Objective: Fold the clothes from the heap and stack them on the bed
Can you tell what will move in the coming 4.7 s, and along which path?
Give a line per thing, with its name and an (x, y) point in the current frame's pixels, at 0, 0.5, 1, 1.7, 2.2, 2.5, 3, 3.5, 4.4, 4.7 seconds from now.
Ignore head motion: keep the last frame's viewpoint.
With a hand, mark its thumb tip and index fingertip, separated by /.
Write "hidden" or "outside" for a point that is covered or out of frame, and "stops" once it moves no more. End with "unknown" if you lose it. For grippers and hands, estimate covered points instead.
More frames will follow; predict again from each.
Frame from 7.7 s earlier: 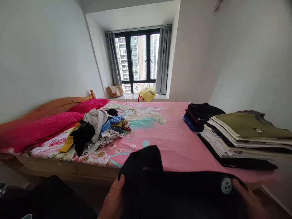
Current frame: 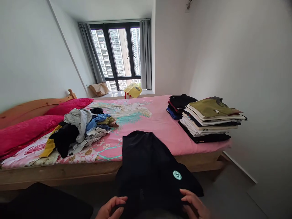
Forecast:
black garment with round logo: hidden (170, 155) (151, 121) (145, 159) (144, 162) (145, 157) (145, 153) (140, 157) (142, 165) (144, 166)

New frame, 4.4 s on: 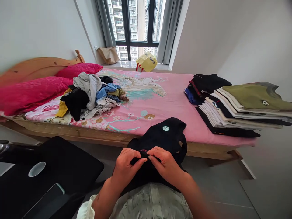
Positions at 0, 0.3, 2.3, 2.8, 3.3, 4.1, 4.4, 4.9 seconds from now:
black garment with round logo: (157, 146) (160, 148) (102, 153) (96, 156) (148, 149) (160, 119) (160, 120) (152, 121)
right hand: (150, 157)/(146, 158) (153, 165)/(145, 162) (153, 162)/(155, 161) (160, 176)/(159, 173) (180, 144)/(173, 132) (169, 133)/(165, 130) (169, 135)/(165, 132) (187, 126)/(186, 124)

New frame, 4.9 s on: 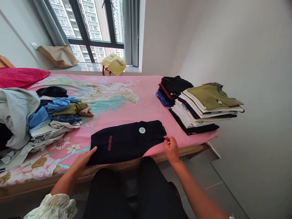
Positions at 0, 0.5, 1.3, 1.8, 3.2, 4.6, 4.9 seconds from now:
black garment with round logo: (127, 142) (124, 142) (120, 143) (120, 143) (125, 143) (130, 142) (130, 142)
right hand: (165, 141)/(163, 138) (167, 128)/(166, 131) (139, 129)/(134, 125) (152, 139)/(156, 130) (169, 141)/(170, 136) (163, 133)/(164, 136) (167, 134)/(170, 133)

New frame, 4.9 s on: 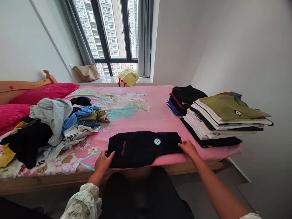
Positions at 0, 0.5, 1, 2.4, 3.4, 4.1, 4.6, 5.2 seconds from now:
black garment with round logo: (142, 148) (142, 149) (142, 147) (145, 152) (151, 153) (150, 150) (142, 145) (144, 144)
left hand: (113, 151)/(108, 150) (125, 151)/(123, 142) (124, 151)/(121, 142) (113, 172)/(116, 165) (117, 144)/(117, 141) (125, 138)/(122, 141) (124, 126)/(121, 124) (150, 139)/(150, 131)
right hand: (180, 143)/(183, 143) (153, 144)/(154, 137) (185, 146)/(179, 139) (188, 148)/(181, 143) (178, 141)/(179, 142) (179, 138)/(179, 140) (178, 133)/(180, 138) (177, 140)/(175, 140)

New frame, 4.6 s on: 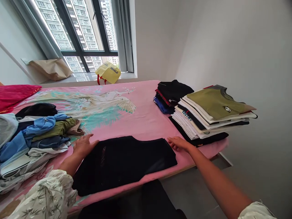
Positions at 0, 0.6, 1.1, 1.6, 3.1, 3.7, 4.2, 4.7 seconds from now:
black garment with round logo: (125, 162) (127, 161) (107, 168) (93, 177) (104, 166) (107, 166) (105, 167) (105, 179)
left hand: (100, 140)/(97, 138) (135, 152)/(135, 141) (130, 162)/(129, 148) outside (97, 156)/(97, 149) (91, 158)/(96, 151) (89, 158)/(94, 152) (113, 210)/(125, 212)
right hand: (167, 138)/(170, 143) (167, 149)/(164, 148) (128, 147)/(129, 143) (90, 156)/(97, 152) (121, 157)/(123, 152) (121, 164)/(121, 161) (120, 167)/(120, 162) (119, 181)/(122, 173)

